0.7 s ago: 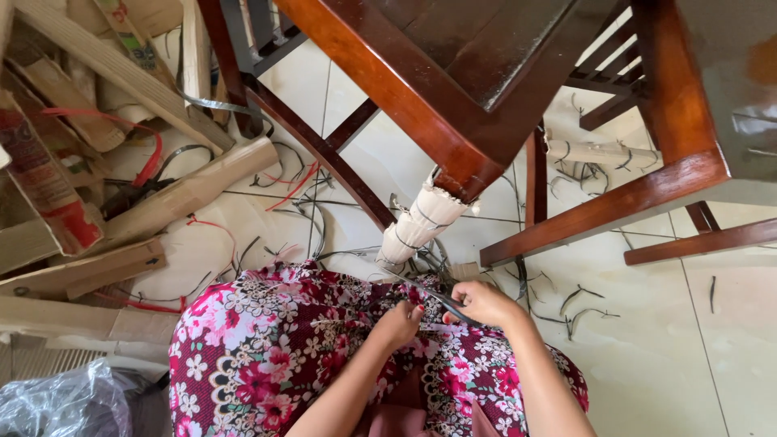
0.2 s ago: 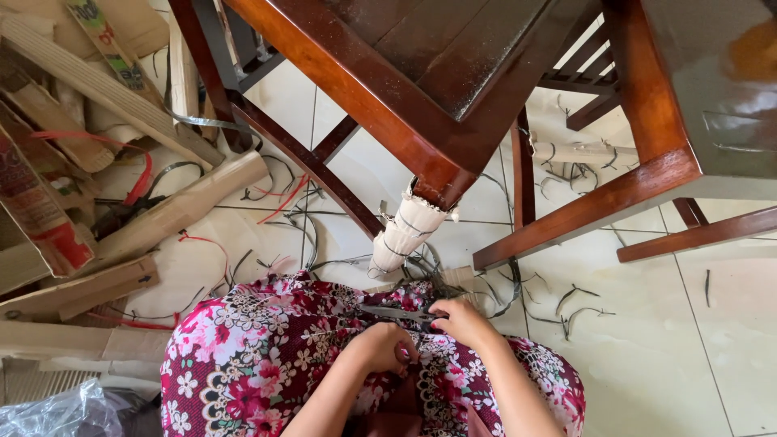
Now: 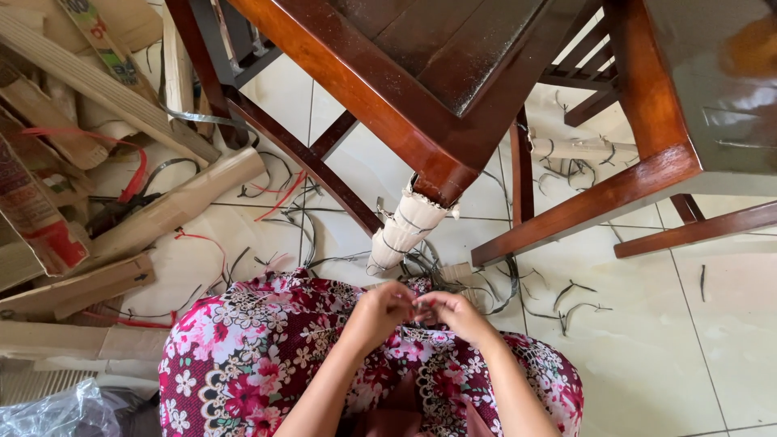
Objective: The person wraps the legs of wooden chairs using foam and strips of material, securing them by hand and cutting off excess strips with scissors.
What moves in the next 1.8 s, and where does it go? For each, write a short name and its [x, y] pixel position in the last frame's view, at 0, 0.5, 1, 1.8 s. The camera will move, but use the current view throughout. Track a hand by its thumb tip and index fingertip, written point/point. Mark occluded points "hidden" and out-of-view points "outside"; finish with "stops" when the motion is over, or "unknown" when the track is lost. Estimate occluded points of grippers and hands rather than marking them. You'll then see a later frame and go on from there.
gray plastic tying strip: [415, 303] [425, 289] [420, 293] [410, 294]
right hand: [429, 306]/[416, 307] [425, 302]/[422, 299] [410, 319]/[413, 320] [425, 307]/[420, 304]

